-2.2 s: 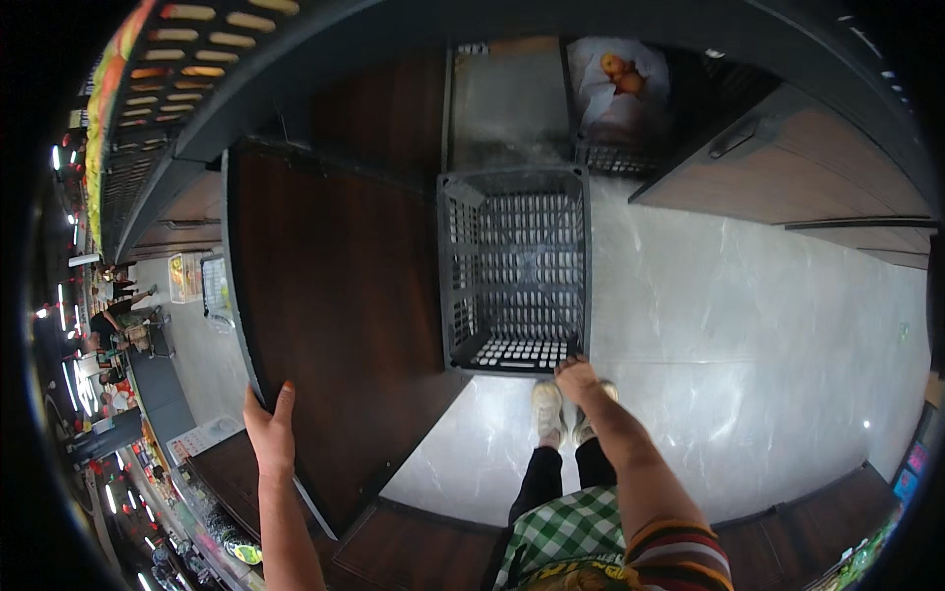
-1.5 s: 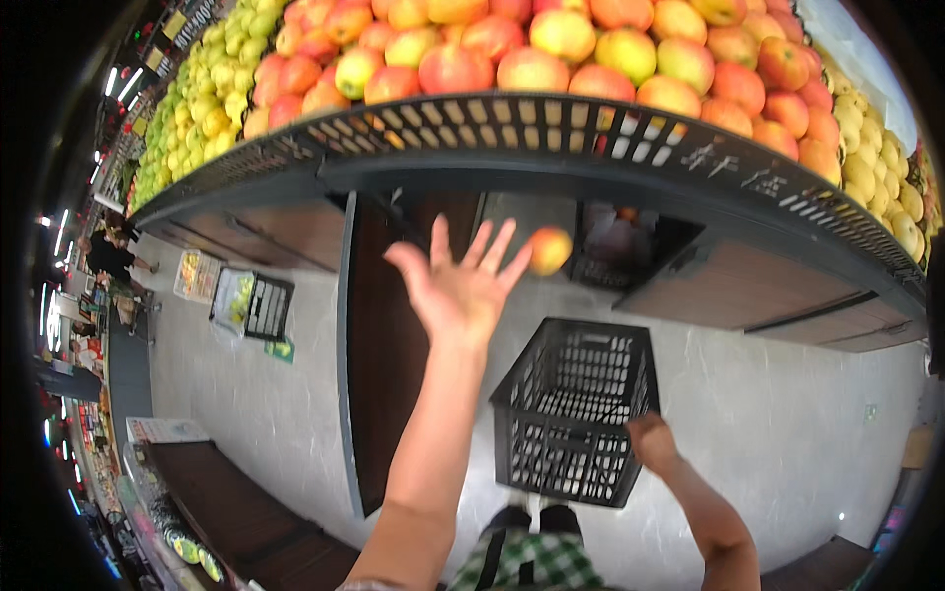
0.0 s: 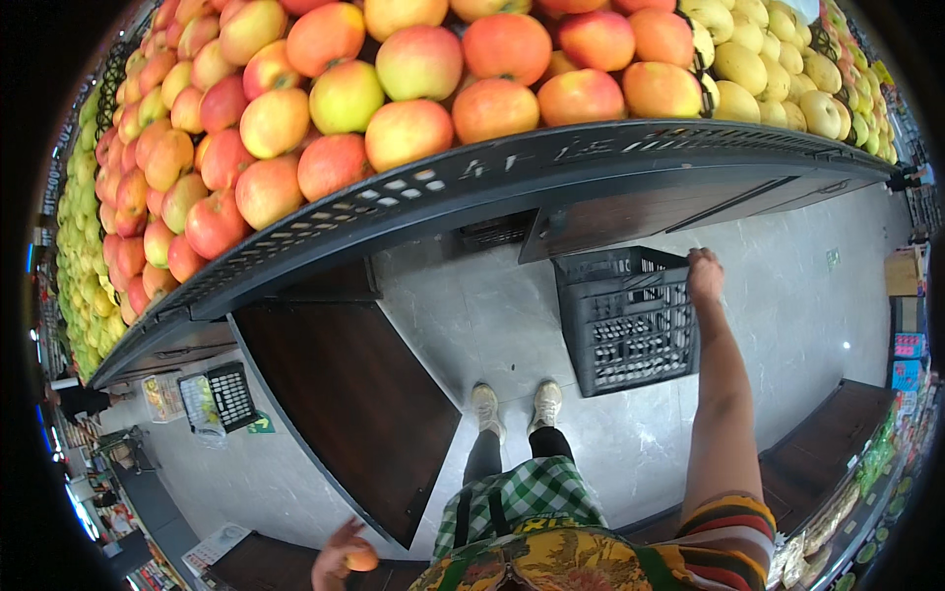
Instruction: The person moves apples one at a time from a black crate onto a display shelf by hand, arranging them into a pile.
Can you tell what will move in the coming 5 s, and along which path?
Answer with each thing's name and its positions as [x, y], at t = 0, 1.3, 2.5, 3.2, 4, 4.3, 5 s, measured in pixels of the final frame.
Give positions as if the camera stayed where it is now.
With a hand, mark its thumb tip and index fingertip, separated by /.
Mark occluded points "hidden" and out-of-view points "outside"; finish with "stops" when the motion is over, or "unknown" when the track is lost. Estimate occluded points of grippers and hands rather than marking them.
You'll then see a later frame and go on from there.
black plastic crate: [628, 321] [673, 266] stops
orange-yellow apple: [360, 557] [131, 297] [137, 217] [109, 215] [109, 215] [109, 215] hidden
left hand: [361, 545]/[355, 518] [170, 296]/[169, 250] [175, 234]/[146, 215] [199, 163]/[193, 121] [227, 117]/[216, 113] [210, 125]/[196, 127] [182, 119]/[171, 100]
right hand: [690, 266]/[687, 261] [589, 251]/[553, 250] [202, 155]/[208, 140] [214, 90]/[206, 55] [198, 87]/[205, 43] [203, 93]/[196, 56] [212, 91]/[208, 67]

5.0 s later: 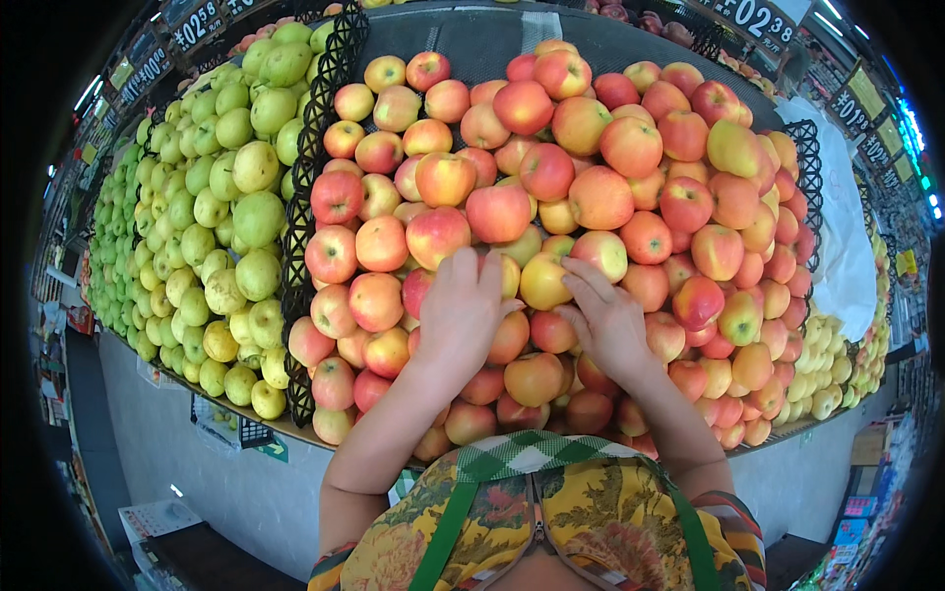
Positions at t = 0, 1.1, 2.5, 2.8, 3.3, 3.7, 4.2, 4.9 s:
yellow apple: [545, 281] [596, 262] [544, 282] stops
green and red apple: [496, 276] [544, 279] hidden hidden [499, 284] stops
large orange-red apple: [601, 197] [601, 197] [572, 218] [559, 224] stops
left hand: [508, 303]/[495, 262] [537, 304]/[549, 268] [535, 287]/[525, 251] [518, 263]/[506, 222] [510, 243]/[516, 193] [508, 238]/[510, 195] [324, 194]/[328, 179] [394, 232]/[358, 211]
right hand: [562, 312]/[564, 279] [589, 301]/[581, 270] [554, 251]/[568, 215] [549, 252]/[568, 212] [553, 251]/[569, 205] [568, 213]/[577, 185] [551, 139]/[557, 113] [491, 172]/[480, 136]

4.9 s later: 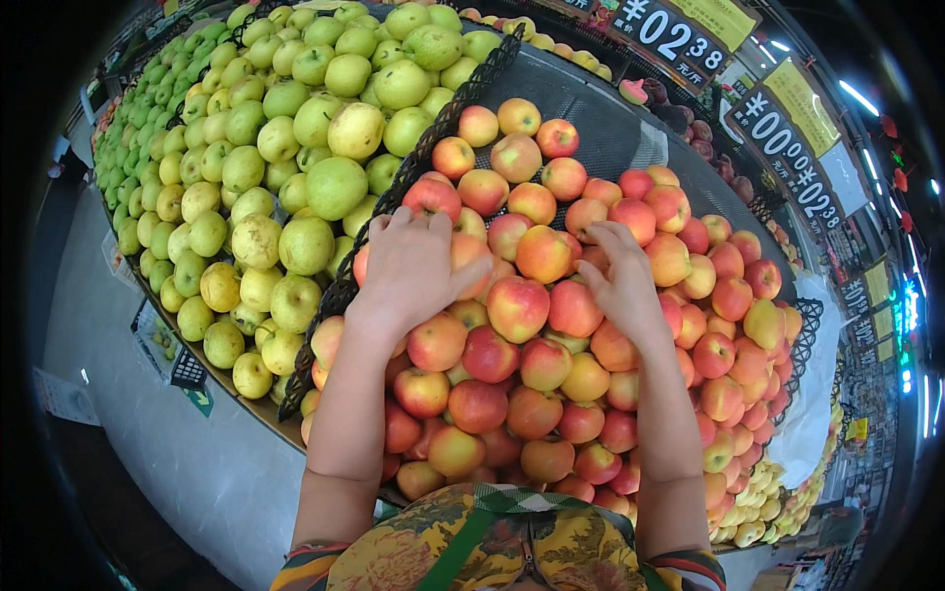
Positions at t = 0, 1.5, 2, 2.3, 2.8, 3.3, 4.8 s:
orange-red apple: hidden hidden hidden [665, 206] [664, 200] [578, 152] [453, 158]
left hand: [478, 278]/[447, 238] [450, 304]/[458, 268] [459, 296]/[452, 259] [446, 237]/[429, 222] [460, 250]/[489, 207] [428, 225]/[430, 196] [434, 230]/[424, 188]
right hand: [583, 266]/[588, 230] [484, 219]/[503, 186] [483, 221]/[504, 212] [566, 194]/[567, 182] [652, 191]/[665, 168] [569, 165]/[603, 137] [660, 179]/[670, 168]

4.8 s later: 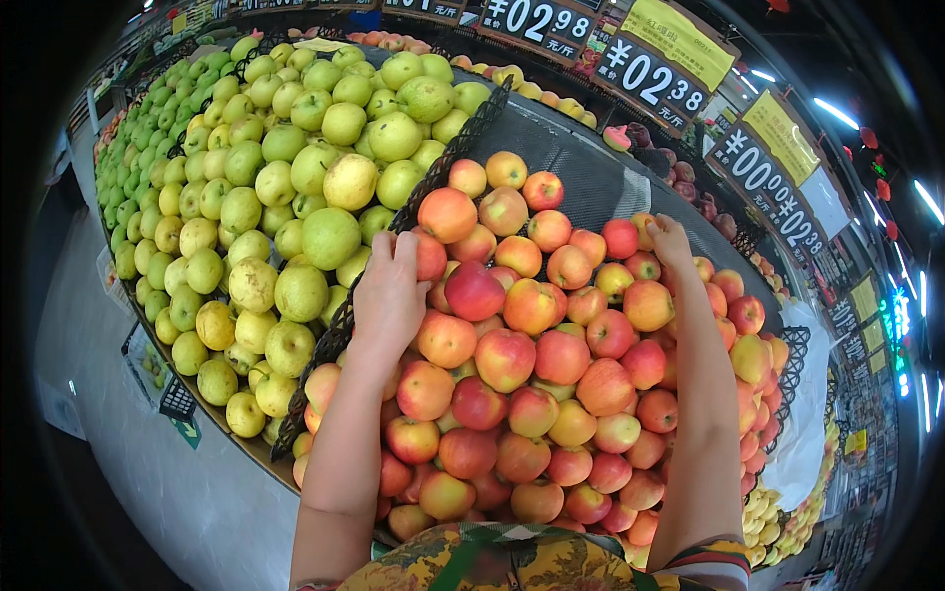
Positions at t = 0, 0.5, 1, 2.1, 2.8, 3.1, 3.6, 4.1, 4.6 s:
small orange apple: [644, 230] [607, 175] [469, 192] stops
large yellow-orange apple: [648, 304] [648, 304] [648, 304] [487, 239] [498, 243] stops
pale red-yellow apple: hidden hidden hidden [674, 317] [673, 316] [611, 237] [528, 212] [516, 204] [535, 214]
right hand: [641, 224]/[652, 212] [596, 184]/[616, 160] [504, 213]/[509, 179] [491, 231]/[519, 243] [677, 330]/[666, 297] [612, 251]/[603, 225] [545, 236]/[551, 185] [529, 241]/[523, 204] [621, 282]/[626, 249]

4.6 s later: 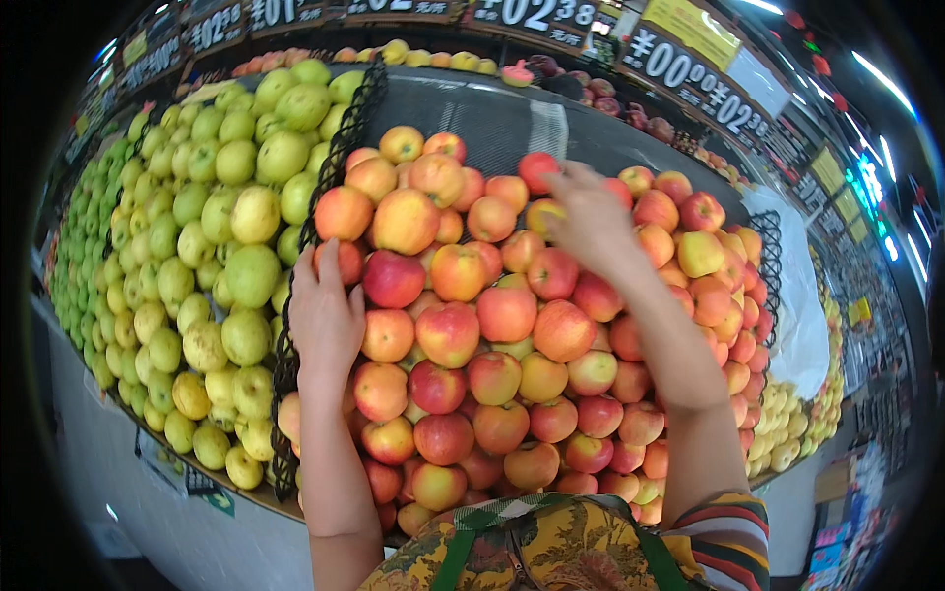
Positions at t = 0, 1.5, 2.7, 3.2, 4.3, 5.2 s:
red apple: hidden hidden [544, 275] [554, 240] [522, 261] [513, 264]
red apple: hidden hidden hidden [592, 293] [583, 293] [567, 268]
left hand: [350, 290]/[329, 242] [352, 285]/[333, 239] [401, 279]/[399, 260] [506, 339]/[512, 281] [529, 301]/[531, 251] [533, 343]/[549, 310]
right hand: [550, 216]/[545, 181] [455, 246]/[468, 191] [549, 289]/[538, 257] [565, 211]/[551, 215] [588, 305]/[563, 279] [572, 276]/[566, 245]

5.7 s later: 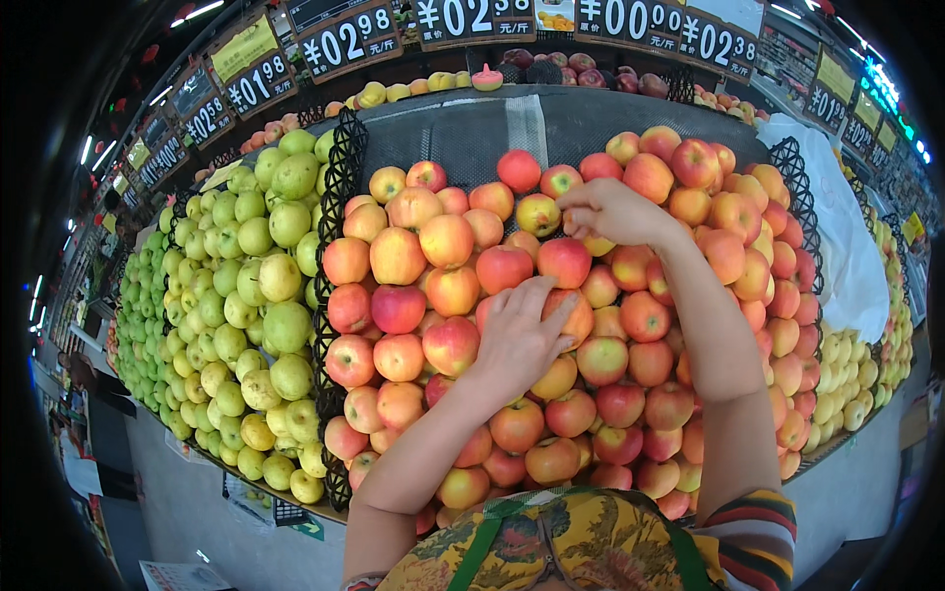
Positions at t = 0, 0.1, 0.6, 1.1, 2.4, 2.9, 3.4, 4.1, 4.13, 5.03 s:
yellow and crimson apple: [596, 236] [596, 236] [570, 195] [534, 213] [512, 224] stops
left hand: [565, 339]/[570, 298] [568, 341]/[572, 299] [572, 341]/[571, 301] [572, 343]/[570, 302] [573, 346]/[574, 303] [566, 347]/[570, 302] [566, 348]/[570, 302] [565, 348]/[570, 302] [566, 348]/[571, 302] [565, 353]/[566, 327]
right hand: [571, 226]/[557, 214] [581, 210]/[563, 192] [570, 221]/[576, 172] [534, 228]/[559, 193] [518, 220]/[533, 186] [597, 250]/[578, 210] [567, 232]/[564, 188] [629, 160]/[619, 139] [645, 164]/[635, 144] [678, 454]/[687, 438]

